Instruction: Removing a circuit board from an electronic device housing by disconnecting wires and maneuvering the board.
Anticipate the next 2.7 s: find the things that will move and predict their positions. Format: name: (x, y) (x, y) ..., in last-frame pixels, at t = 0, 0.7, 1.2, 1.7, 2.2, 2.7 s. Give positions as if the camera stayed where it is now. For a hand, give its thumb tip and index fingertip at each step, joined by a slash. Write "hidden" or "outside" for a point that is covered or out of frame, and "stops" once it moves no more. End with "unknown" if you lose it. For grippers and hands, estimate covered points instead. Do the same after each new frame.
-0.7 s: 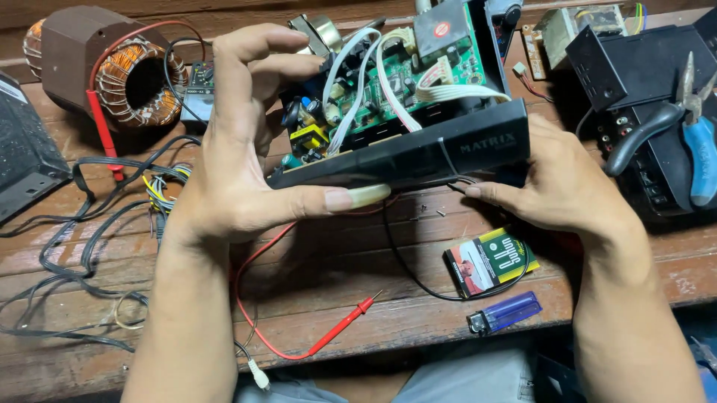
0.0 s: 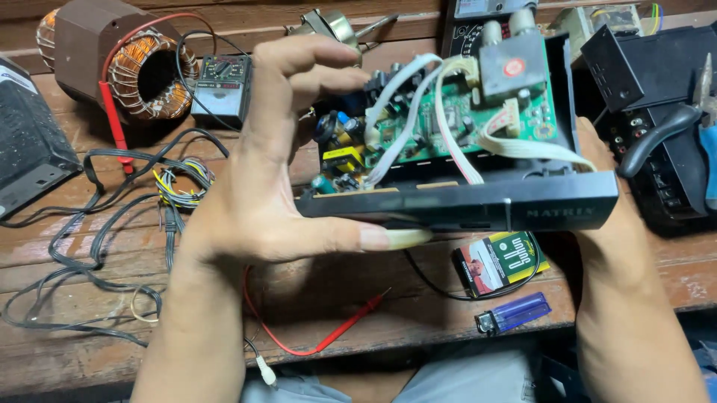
open black set-top box with green circuit board: (450, 140) (444, 177) (452, 172) (454, 174) (477, 122) (587, 67)
black power cord: (211, 138) (211, 138) (211, 138) (211, 138) (211, 138) (261, 120)
left hand: (381, 244)/(339, 60) (431, 232)/(421, 123) (434, 227)/(423, 118) (438, 233)/(433, 124) (289, 113)/(260, 44) (223, 150)/(230, 108)
right hand: (519, 140)/(534, 148) (466, 254)/(470, 109) (467, 228)/(482, 106) (479, 216)/(490, 95) (497, 190)/(567, 47) (539, 141)/(599, 72)

